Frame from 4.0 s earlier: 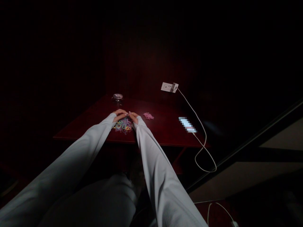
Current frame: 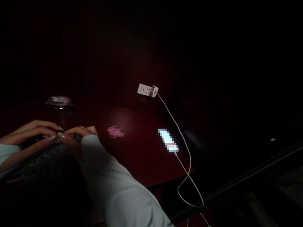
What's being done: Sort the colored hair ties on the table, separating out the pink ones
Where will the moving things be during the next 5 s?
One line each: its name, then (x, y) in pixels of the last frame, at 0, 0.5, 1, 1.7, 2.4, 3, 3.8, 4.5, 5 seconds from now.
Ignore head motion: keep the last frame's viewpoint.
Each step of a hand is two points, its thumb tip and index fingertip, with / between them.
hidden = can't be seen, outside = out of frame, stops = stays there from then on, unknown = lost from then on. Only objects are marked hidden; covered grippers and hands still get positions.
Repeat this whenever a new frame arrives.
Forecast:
pile of multicolored hair ties: (45, 161) (45, 161) (52, 158) (53, 160) (45, 161) (46, 163) (54, 162) (59, 156) (61, 157)
right hand: (53, 137)/(57, 139) (46, 139)/(53, 136) (61, 147)/(66, 148) (65, 147)/(68, 148) (65, 144)/(67, 148) (60, 146)/(65, 149) (76, 132)/(80, 141) (73, 133)/(81, 141) (65, 140)/(75, 145)

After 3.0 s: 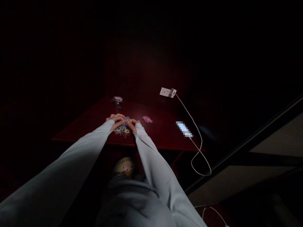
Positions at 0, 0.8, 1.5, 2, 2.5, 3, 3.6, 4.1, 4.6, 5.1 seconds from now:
left hand: (125, 120)/(125, 123) (128, 122)/(127, 121) (130, 124)/(128, 120) (129, 119)/(129, 124) (131, 122)/(131, 124) (128, 120)/(128, 121) (128, 120)/(128, 121) (128, 119)/(128, 121) (129, 120)/(128, 122) (130, 122)/(129, 123)
right hand: (126, 121)/(127, 124) (132, 115)/(132, 121) (131, 116)/(132, 122) (128, 118)/(130, 123) (129, 118)/(132, 122) (128, 118)/(132, 122) (128, 118)/(131, 122) (135, 114)/(136, 124) (136, 119)/(135, 123) (132, 120)/(131, 125)

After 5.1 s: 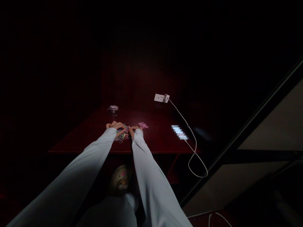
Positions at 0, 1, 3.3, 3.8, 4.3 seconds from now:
left hand: (125, 130)/(124, 131) (118, 123)/(119, 124) (123, 131)/(121, 126) (120, 130)/(120, 128) (119, 126)/(119, 125)

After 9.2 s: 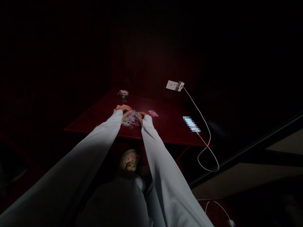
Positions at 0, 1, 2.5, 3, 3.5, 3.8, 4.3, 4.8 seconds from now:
pink hair tie: hidden hidden (135, 112) (136, 111) (137, 111) (147, 111) (154, 113) hidden
right hand: (134, 114)/(135, 113) (134, 113)/(134, 114) (135, 111)/(135, 114) (138, 110)/(138, 114) (140, 110)/(140, 113) (147, 109)/(146, 111) (155, 110)/(155, 111) (155, 108)/(151, 111)

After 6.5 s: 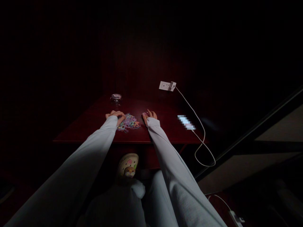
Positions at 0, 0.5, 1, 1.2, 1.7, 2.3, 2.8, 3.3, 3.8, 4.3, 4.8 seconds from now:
left hand: (124, 116)/(125, 119) (121, 113)/(121, 115) (130, 118)/(128, 114) (131, 122)/(129, 113) (124, 117)/(126, 116) (133, 127)/(133, 117) (128, 119)/(129, 118) (127, 114)/(127, 116) (116, 107)/(121, 113) (114, 105)/(121, 113) (122, 113)/(123, 115)
right hand: (143, 115)/(142, 114) (138, 115)/(138, 118) (132, 107)/(128, 115) (135, 105)/(126, 113) (137, 107)/(133, 115) (136, 108)/(132, 114) (136, 108)/(132, 114) (136, 108)/(132, 114) (135, 108)/(131, 113) (121, 124)/(122, 117) unknown

